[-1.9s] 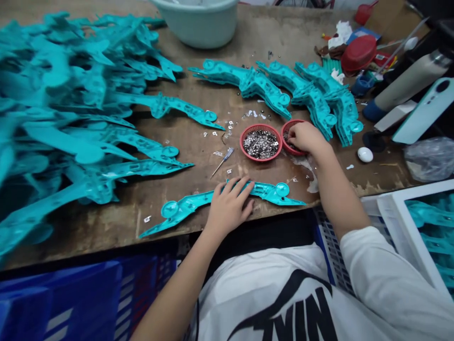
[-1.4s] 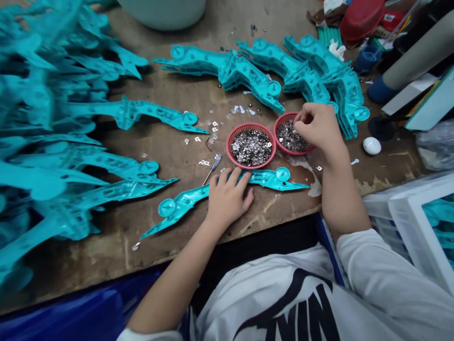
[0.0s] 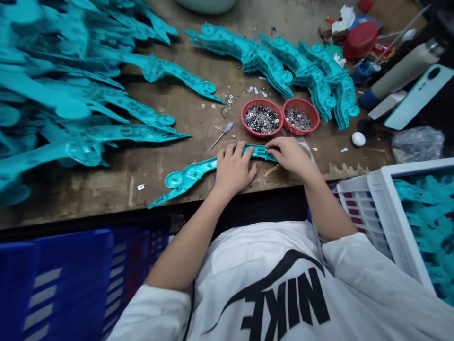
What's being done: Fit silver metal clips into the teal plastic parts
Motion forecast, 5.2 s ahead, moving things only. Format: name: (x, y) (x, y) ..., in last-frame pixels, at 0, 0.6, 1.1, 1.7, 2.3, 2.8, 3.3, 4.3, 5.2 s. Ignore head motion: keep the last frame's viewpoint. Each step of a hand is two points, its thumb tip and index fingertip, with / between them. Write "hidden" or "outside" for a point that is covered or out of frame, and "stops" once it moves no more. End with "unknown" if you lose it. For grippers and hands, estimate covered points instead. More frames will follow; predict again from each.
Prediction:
small silver metal clip: hidden hidden hidden hidden hidden hidden hidden (267, 126) (254, 151)
right hand: (269, 151)/(260, 150) (266, 145)/(258, 148) (267, 147)/(258, 149) (266, 148)/(258, 149) (267, 148)/(260, 147) (266, 149)/(263, 150) (271, 120)/(263, 118) (269, 123)/(261, 122) (255, 152)/(251, 148)

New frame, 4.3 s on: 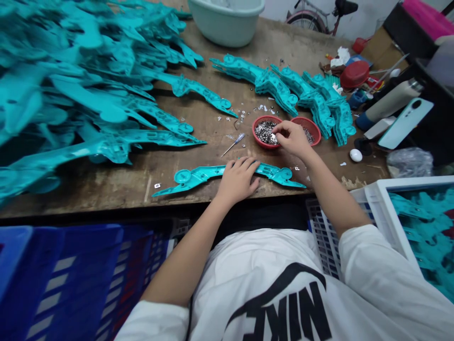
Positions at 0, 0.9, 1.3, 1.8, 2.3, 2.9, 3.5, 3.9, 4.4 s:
small silver metal clip: (274, 138) (263, 159) (268, 162) (265, 168) stops
left hand: (256, 177)/(259, 161) (257, 177)/(262, 158) (259, 180)/(263, 169) stops
right hand: (276, 136)/(269, 134) (264, 160)/(260, 156) (269, 163)/(266, 165) (266, 169)/(264, 173) (266, 169)/(264, 173) (266, 169)/(264, 171) (266, 168)/(264, 172) (265, 169)/(263, 173) (289, 155)/(284, 151)

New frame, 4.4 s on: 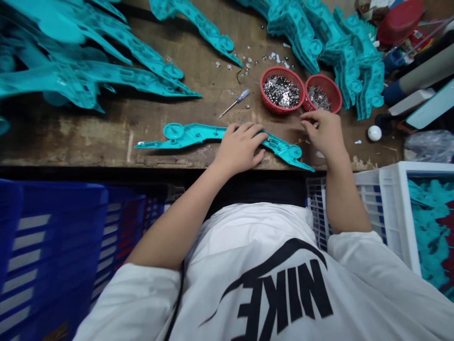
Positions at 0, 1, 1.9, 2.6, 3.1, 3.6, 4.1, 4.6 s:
small screwdriver: (235, 102) (235, 104) hidden hidden (300, 114) (278, 125) (297, 120) (314, 140)
left hand: (262, 149)/(268, 137) (225, 106)/(225, 108) (261, 140)/(264, 137) (257, 149)/(267, 136) (256, 148)/(268, 136) (257, 149)/(267, 139) stops
right hand: (299, 125)/(294, 120) (324, 134)/(320, 133) (279, 142)/(273, 140) (278, 143)/(275, 144) (289, 123)/(289, 124) (271, 134)/(271, 127) (286, 125)/(288, 120) (318, 142)/(316, 136)

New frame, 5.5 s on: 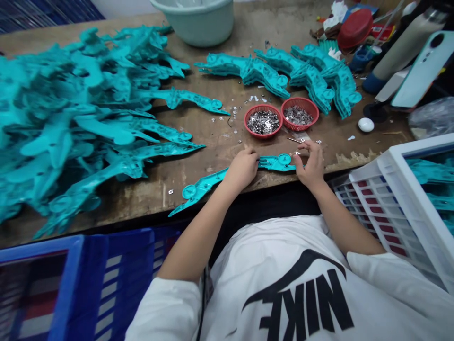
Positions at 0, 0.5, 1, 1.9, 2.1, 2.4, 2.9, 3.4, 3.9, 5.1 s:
teal curved plastic part: hidden hidden hidden hidden hidden hidden outside (134, 64) (226, 141) (241, 163)
left hand: (254, 161)/(258, 163) (248, 155)/(252, 159) (246, 145)/(250, 151) (123, 128)/(130, 114) (71, 108)/(52, 88) (60, 110)/(29, 111) outside outside (151, 176)/(155, 176) (225, 173)/(227, 160)
right hand: (294, 156)/(300, 142) (291, 155)/(290, 155) (279, 168)/(277, 166) (297, 163)/(292, 162) (296, 164)/(292, 163) (294, 163)/(292, 163) (296, 160)/(293, 162) (248, 139)/(266, 85) (285, 150)/(274, 125) (286, 167)/(278, 150)

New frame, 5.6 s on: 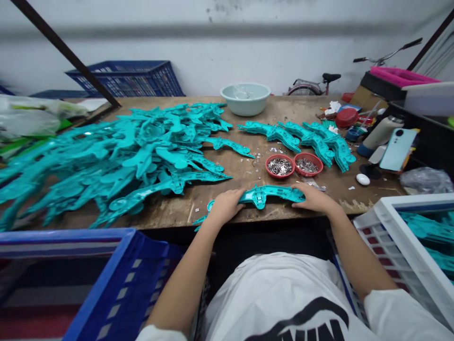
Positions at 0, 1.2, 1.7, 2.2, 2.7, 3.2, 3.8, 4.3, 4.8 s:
teal curved plastic part: (259, 194) (261, 189) (261, 189) (261, 189) (255, 193) (255, 192) (253, 183) (246, 184) (246, 183)

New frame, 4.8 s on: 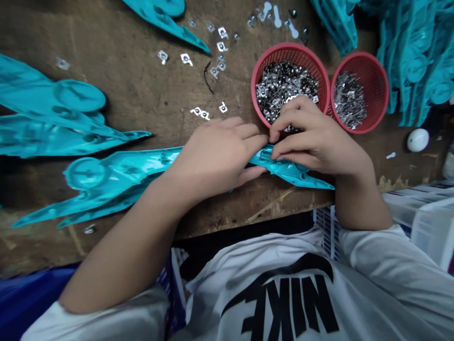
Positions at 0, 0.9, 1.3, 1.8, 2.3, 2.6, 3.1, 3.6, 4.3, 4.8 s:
left hand: (259, 164)/(264, 151) (257, 162)/(259, 145) (256, 162)/(261, 144) (257, 163)/(263, 143) (255, 163)/(264, 142) stops
right hand: (272, 153)/(268, 160) (272, 112)/(268, 109) (285, 94)/(267, 79) (284, 114)/(280, 118) (291, 122)/(280, 132) (294, 130)/(284, 138) (292, 137)/(279, 137) (286, 138)/(282, 136) (285, 140)/(278, 135) (284, 141)/(281, 139)

